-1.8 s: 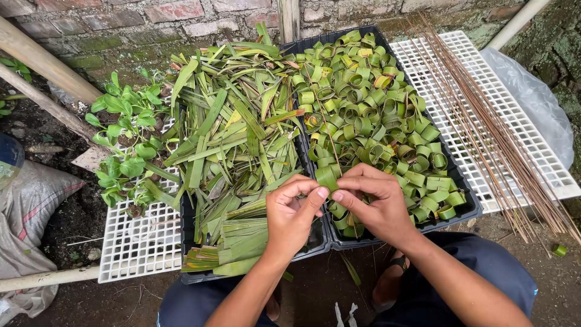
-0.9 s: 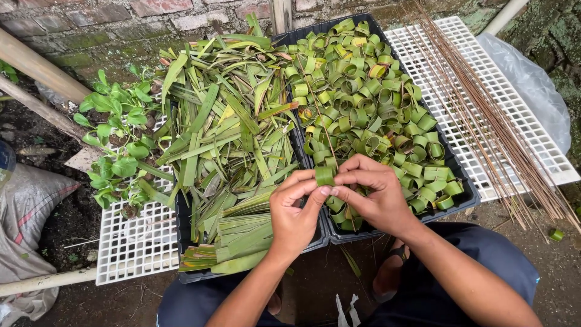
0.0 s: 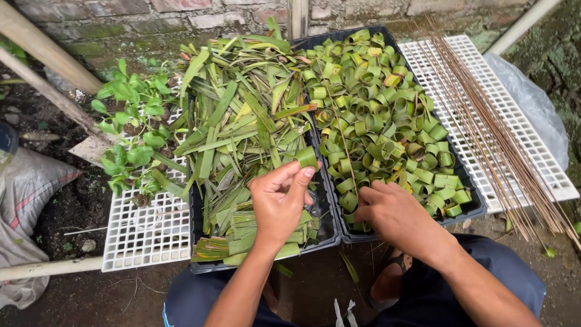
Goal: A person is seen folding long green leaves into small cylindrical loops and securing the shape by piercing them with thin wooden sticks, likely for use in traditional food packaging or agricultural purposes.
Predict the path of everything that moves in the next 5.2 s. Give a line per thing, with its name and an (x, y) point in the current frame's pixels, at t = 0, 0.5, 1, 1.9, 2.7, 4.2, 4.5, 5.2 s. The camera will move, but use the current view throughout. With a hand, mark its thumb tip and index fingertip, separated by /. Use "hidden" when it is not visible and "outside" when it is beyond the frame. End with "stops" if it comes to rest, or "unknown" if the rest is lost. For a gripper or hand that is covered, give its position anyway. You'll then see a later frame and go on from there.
green leaf strip loop: (306, 157) (305, 153) (310, 159) (338, 181) (344, 185) (354, 186) (355, 185) (357, 195)
thin wooden stick: (349, 160) (341, 157) (355, 141) (435, 204) (478, 210) (448, 194) (449, 194) (425, 191)
left hand: (308, 171)/(311, 162) (303, 165)/(308, 151) (313, 168)/(317, 154) (338, 194)/(342, 182) (349, 188)/(356, 180) (347, 197)/(350, 189) (347, 196)/(350, 188) (350, 203)/(355, 201)
right hand: (368, 214)/(368, 226) (366, 219)/(369, 225) (349, 190)/(343, 195) (368, 195)/(359, 195) (365, 196)/(364, 199) (367, 196)/(363, 196) (367, 197)/(363, 196) (363, 202)/(362, 205)

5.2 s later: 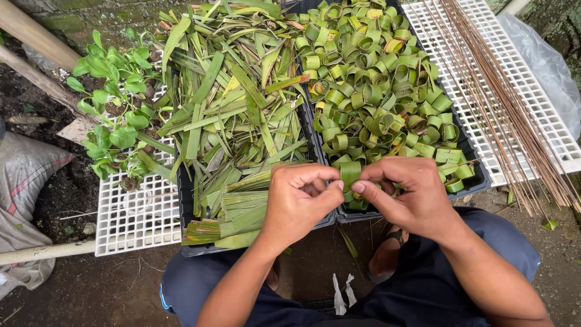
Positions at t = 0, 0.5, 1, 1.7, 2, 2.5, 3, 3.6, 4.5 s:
green leaf strip loop: (350, 174) (351, 173) (348, 169) (347, 169) (349, 169) (349, 169) (348, 168) (351, 167) (328, 155)
thin wooden stick: (422, 170) (425, 165) (430, 174) (469, 175) (441, 177) (433, 179) (434, 180) (436, 180) (456, 237)
left hand: (342, 182)/(348, 180) (341, 183)/(346, 188) (339, 176)/(343, 183) (331, 176)/(344, 178) (335, 176)/(348, 176) (344, 184)/(350, 177) (344, 180)/(349, 181) (345, 183)/(351, 179) (324, 162)/(325, 165)
right hand: (357, 181)/(355, 184) (358, 180)/(352, 183) (370, 173)/(365, 175) (365, 173)/(360, 181) (367, 174)/(361, 183) (365, 177)/(362, 182) (362, 179)/(361, 183) (364, 177)/(361, 182) (357, 202)/(347, 178)

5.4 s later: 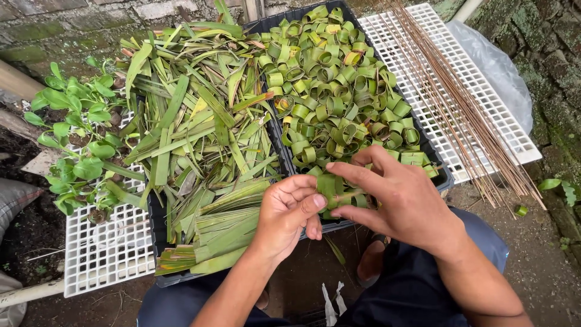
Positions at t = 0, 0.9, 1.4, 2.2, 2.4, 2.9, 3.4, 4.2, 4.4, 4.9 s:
thin wooden stick: (399, 200) (400, 181) (397, 180) (388, 187) (389, 186) (362, 178) (318, 128) (306, 110) stops
green leaf strip loop: hidden hidden hidden hidden hidden hidden (267, 142) (287, 185) (285, 187) (299, 175)
left hand: (324, 200)/(324, 186) (297, 212)/(290, 204) (271, 157)/(218, 122) (274, 220)/(273, 203) (276, 225)/(276, 211) (271, 200)/(268, 200) (286, 197)/(280, 195) (279, 176)/(279, 159) (275, 177)/(274, 160) (290, 179)/(292, 165)
right hand: (336, 210)/(332, 165) (342, 167)/(348, 123) (340, 172)/(341, 141) (336, 184)/(334, 170) (332, 191)/(335, 176) (334, 205)/(319, 207) (334, 182)/(325, 195) (309, 213)/(284, 210) (304, 219)/(284, 215) (311, 195)/(306, 192)

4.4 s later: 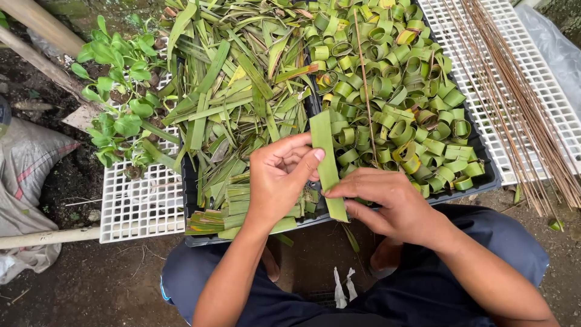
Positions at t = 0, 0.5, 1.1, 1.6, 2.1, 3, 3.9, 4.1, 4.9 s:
green leaf strip loop: (329, 166) (345, 156) (355, 166) (353, 178) (357, 174) (352, 175) (350, 156) (349, 158) (293, 129)
left hand: (319, 154)/(319, 137) (335, 158)/(339, 143) (336, 161)/(354, 157) (336, 164)/(353, 171) (341, 166)/(359, 168) (331, 167)/(357, 179) (353, 169)/(353, 153) (350, 168)/(351, 153) (296, 138)/(303, 134)
right hand: (344, 201)/(324, 194) (354, 178)/(349, 174) (351, 180)/(361, 155) (360, 183)/(351, 180) (360, 184)/(372, 158) (374, 174)/(372, 157) (360, 169)/(378, 159) (358, 169)/(374, 160) (379, 182)/(386, 180)

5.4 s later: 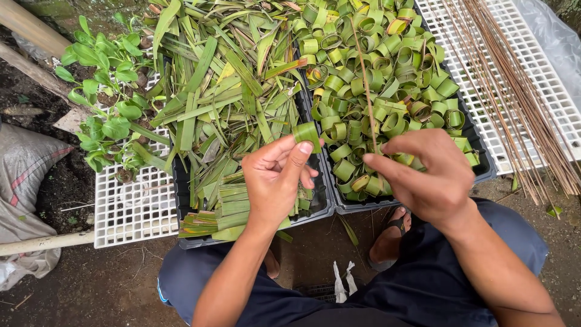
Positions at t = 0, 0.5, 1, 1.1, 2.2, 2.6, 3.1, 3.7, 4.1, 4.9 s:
thin wooden stick: (367, 89) (464, 188) (464, 188) (465, 188) (455, 184) (453, 154) (457, 161) (441, 156) (431, 155) (436, 154)
green leaf strip loop: (306, 135) (331, 148) (337, 151) (338, 152) (342, 152) (343, 151) (343, 152) (350, 154) (350, 165) (354, 175)
left hand: (306, 149)/(306, 134) (331, 160)/(338, 165) (336, 164)/(339, 152) (336, 165)/(340, 152) (337, 164)/(344, 149) (331, 162)/(342, 147) (330, 163)/(343, 150) (342, 165)/(352, 155) (343, 169)/(343, 170) (342, 179)/(344, 189)
right hand: (378, 159)/(368, 159) (376, 168)/(353, 159) (364, 165)/(358, 165) (364, 165)/(359, 165) (355, 155)/(354, 162) (357, 154)/(354, 157) (356, 154)/(353, 158) (355, 161)/(357, 163) (357, 168)/(357, 172) (361, 177)/(355, 181)

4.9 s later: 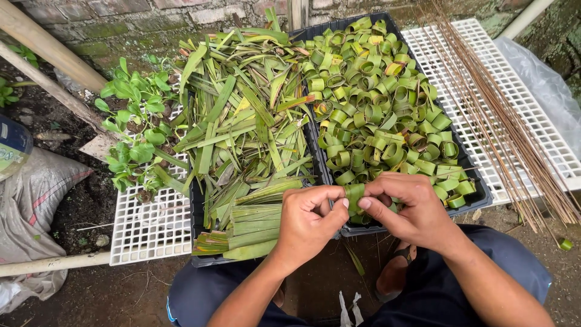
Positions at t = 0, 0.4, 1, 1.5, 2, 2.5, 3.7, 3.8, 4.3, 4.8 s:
thin wooden stick: (425, 178) (422, 178) (422, 175) (421, 182) (420, 185) (418, 187) (427, 186) (428, 187) (438, 185) (487, 173)
green leaf strip loop: (355, 196) (350, 188) (351, 183) (350, 186) (350, 184) (331, 183) (336, 171) (346, 178) (344, 181) (362, 159)
left hand: (344, 201)/(346, 209) (339, 193)/(348, 194) (353, 199)/(351, 182) (344, 197)/(347, 201) (344, 197)/(349, 199) (334, 190)/(337, 190) (340, 181)/(346, 173) (348, 188)/(353, 176) (343, 194)/(347, 185) (348, 178)/(353, 153)
right hand: (361, 199)/(356, 202) (364, 185)/(361, 188) (364, 189)/(364, 186) (361, 190)/(354, 191) (361, 190)/(355, 191) (374, 189)/(367, 187) (375, 191)/(379, 173) (371, 191)/(368, 179) (383, 190)/(378, 194) (413, 172)/(415, 155)

